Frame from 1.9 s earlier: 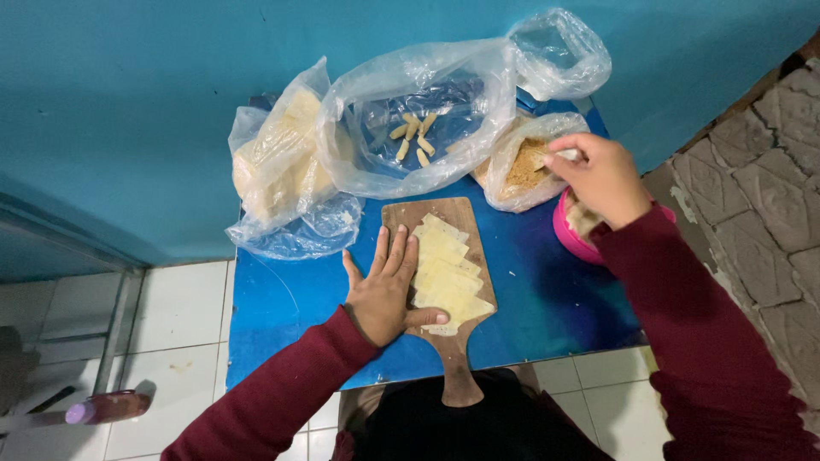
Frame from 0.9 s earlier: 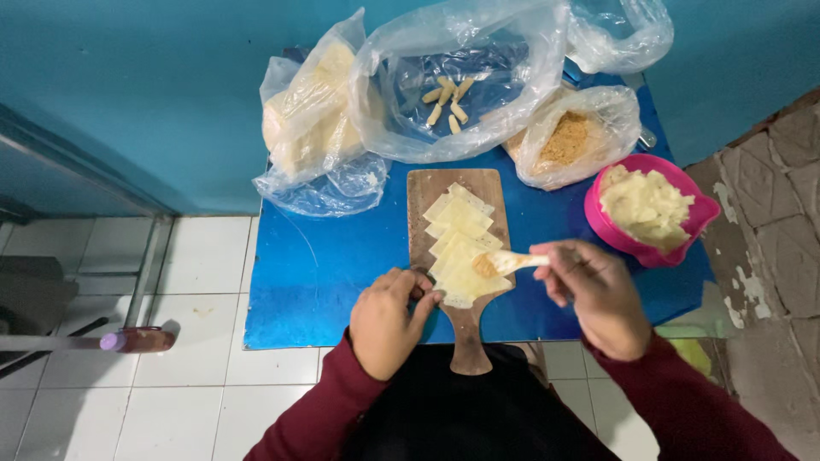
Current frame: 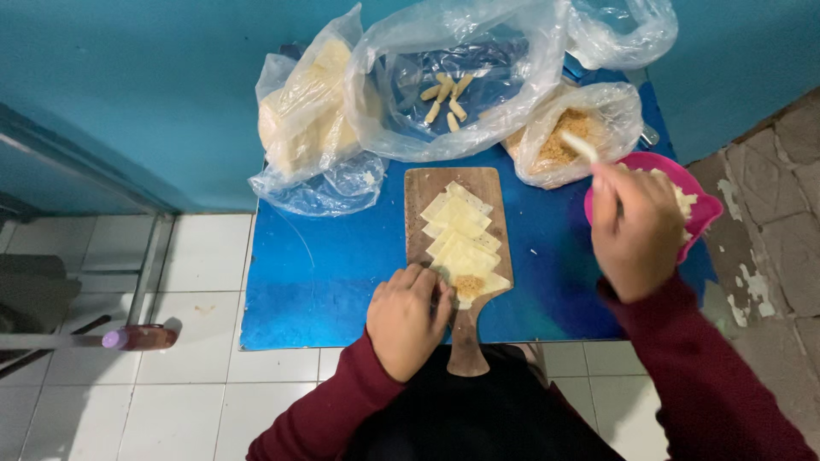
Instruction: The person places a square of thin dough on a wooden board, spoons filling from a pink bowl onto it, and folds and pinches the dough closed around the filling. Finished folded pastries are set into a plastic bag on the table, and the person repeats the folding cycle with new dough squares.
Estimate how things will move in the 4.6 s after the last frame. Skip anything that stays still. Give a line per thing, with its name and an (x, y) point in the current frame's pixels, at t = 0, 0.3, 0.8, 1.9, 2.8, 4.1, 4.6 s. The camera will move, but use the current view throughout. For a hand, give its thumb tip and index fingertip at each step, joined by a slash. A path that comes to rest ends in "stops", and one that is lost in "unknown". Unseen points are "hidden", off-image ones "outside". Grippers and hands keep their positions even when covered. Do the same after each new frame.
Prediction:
left hand: (449, 291)/(437, 289) (458, 289)/(448, 281) (467, 287)/(467, 264) (466, 298)/(465, 291) (467, 295)/(459, 286) (459, 290)/(453, 278) (455, 275)/(453, 275)
right hand: (601, 184)/(597, 176) (573, 173)/(573, 153) (499, 285)/(511, 279) (487, 298)/(486, 280) (479, 286)/(482, 279) (477, 288)/(462, 265) (474, 274)/(474, 271)

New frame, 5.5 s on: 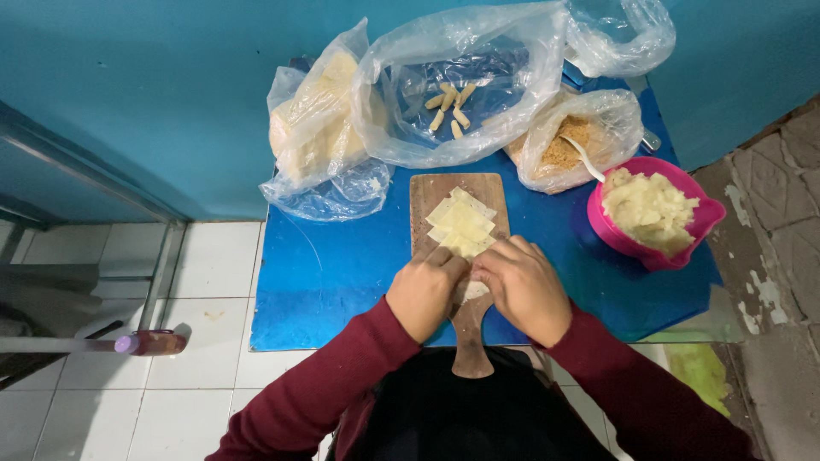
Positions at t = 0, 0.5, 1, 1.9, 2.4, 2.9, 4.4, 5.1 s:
white plastic spoon: (582, 155) (582, 155) (582, 155) (582, 155) (582, 155) (595, 137) (506, 263) (513, 255)
thin yellow dough square: (470, 271) (470, 271) (465, 265) (477, 257) (453, 118) stops
left hand: (456, 283)/(461, 271) (458, 274)/(456, 269) (455, 273)/(457, 250) (468, 271)/(471, 230) (450, 127)/(450, 119) (448, 196)/(450, 170) (448, 286)/(438, 281) (448, 282)/(443, 266)
right hand: (479, 274)/(478, 270) (476, 273)/(480, 270) (489, 284)/(469, 260) (500, 257)/(489, 227) (586, 186)/(590, 146) (594, 124)/(589, 125) (527, 264)/(513, 259) (537, 249)/(518, 250)

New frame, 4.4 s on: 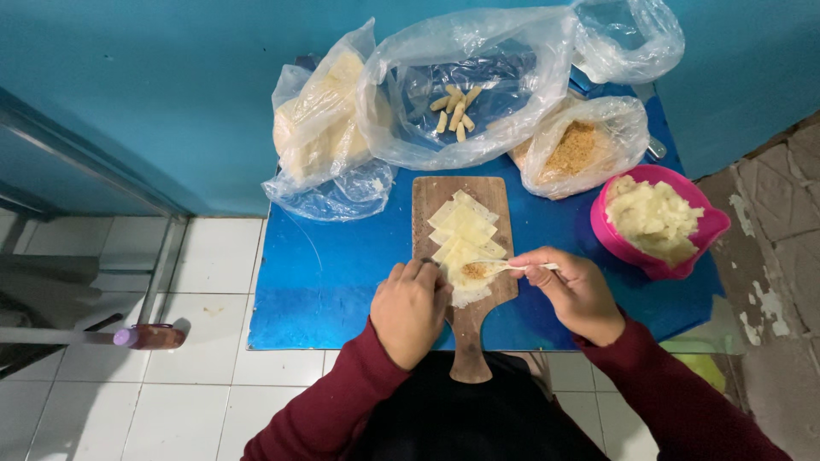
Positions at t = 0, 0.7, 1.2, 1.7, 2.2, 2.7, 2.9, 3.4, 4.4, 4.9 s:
white plastic spoon: (507, 268) (514, 259) (600, 159) stops
left hand: (448, 289)/(438, 283) (448, 284)/(444, 269) (459, 278)/(445, 264) (465, 284)/(460, 264) (468, 289)/(462, 266) (467, 288)/(461, 266) (466, 290)/(468, 272) (446, 306)/(465, 280) (456, 276)/(454, 272) (460, 274)/(454, 260)
right hand: (528, 269)/(515, 264) (539, 255)/(520, 255) (606, 148)/(602, 140) (494, 274)/(500, 267) (495, 276)/(501, 271) (488, 279)/(489, 269) (496, 279)/(495, 258) (493, 286)/(481, 278) (480, 288)/(479, 260) (476, 271)/(480, 266)

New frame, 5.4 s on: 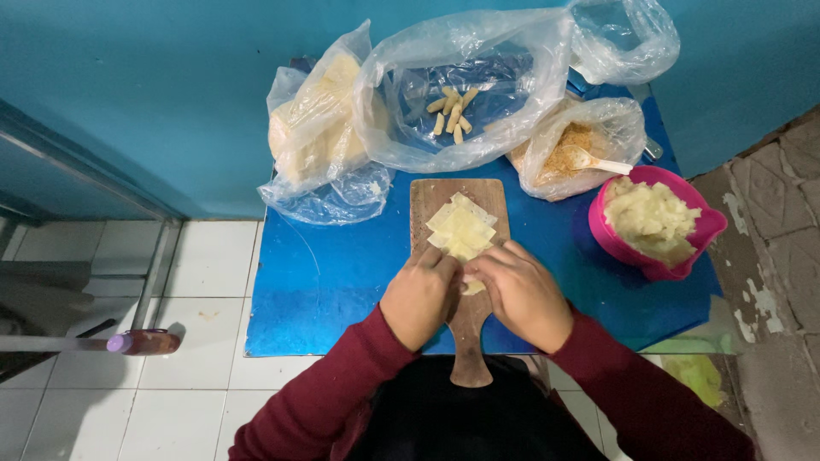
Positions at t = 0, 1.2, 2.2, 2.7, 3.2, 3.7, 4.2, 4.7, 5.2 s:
thin yellow dough square: (466, 274) (469, 263) (468, 268) (466, 266) (464, 261) (463, 258) (465, 258) (471, 253) (476, 255)
left hand: (454, 285)/(452, 276) (466, 277)/(454, 267) (455, 275)/(453, 263) (455, 276)/(452, 263) (457, 265)/(454, 256) (454, 273)/(460, 256) (450, 308)/(458, 280) (451, 313)/(459, 277) (451, 296)/(451, 261)
right hand: (479, 277)/(470, 273) (468, 268)/(474, 262) (473, 271)/(477, 257) (470, 276)/(475, 262) (471, 262)/(473, 257) (467, 262)/(471, 258) (468, 258)/(472, 257) (476, 267)/(464, 250) (487, 256)/(486, 247)

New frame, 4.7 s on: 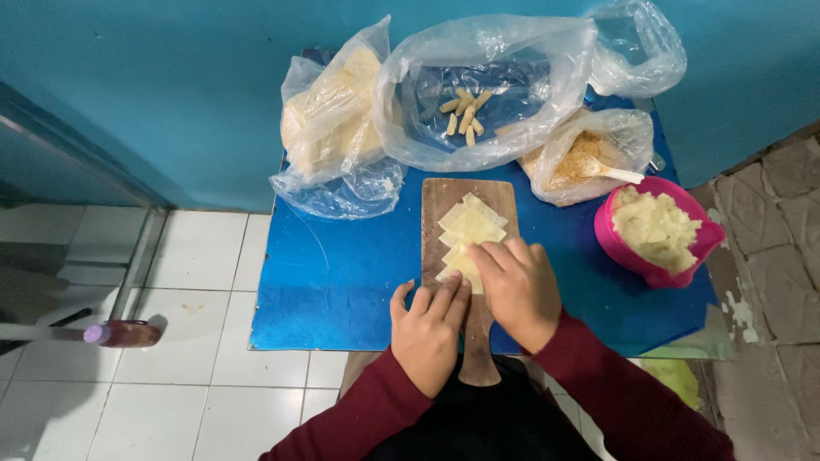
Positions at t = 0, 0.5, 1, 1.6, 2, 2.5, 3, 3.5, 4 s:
white plastic spoon: (611, 172) (611, 172) (611, 172) (611, 160) (608, 197) (507, 264) (531, 249) (601, 180) (601, 180)
thin yellow dough square: (477, 254) (480, 256) (449, 103) (438, 99) stops
left hand: (453, 313)/(463, 277) (455, 295)/(457, 261) (462, 132)/(464, 105) (440, 273)/(430, 260) (452, 287)/(437, 270) (449, 275)/(437, 271) (456, 278)/(444, 268) (470, 284)/(472, 265) (467, 276)/(474, 251)
right hand: (480, 268)/(469, 251) (490, 258)/(489, 249) (597, 198)/(649, 157) (628, 152)/(613, 152) (654, 190)/(635, 203) (532, 278)/(522, 265) (566, 285)/(545, 262) (537, 236)/(551, 216) (500, 276)/(504, 265)

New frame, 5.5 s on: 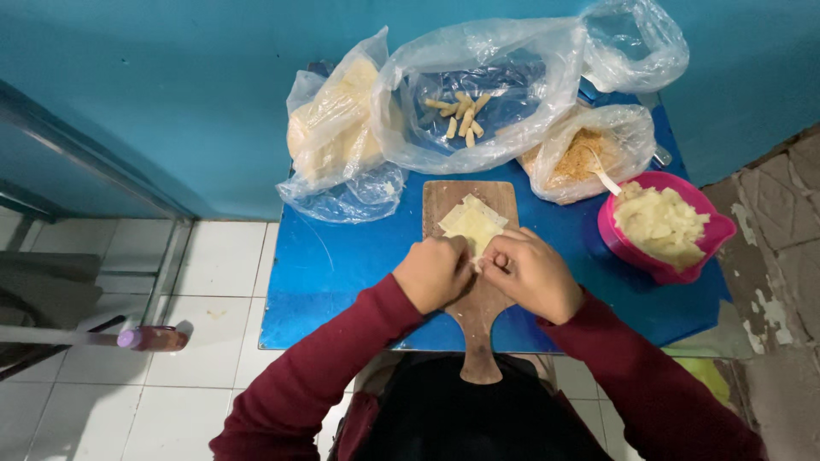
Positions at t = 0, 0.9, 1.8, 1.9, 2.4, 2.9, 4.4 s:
left hand: (471, 264)/(460, 259) (467, 261)/(466, 253) (461, 270)/(464, 257) stops

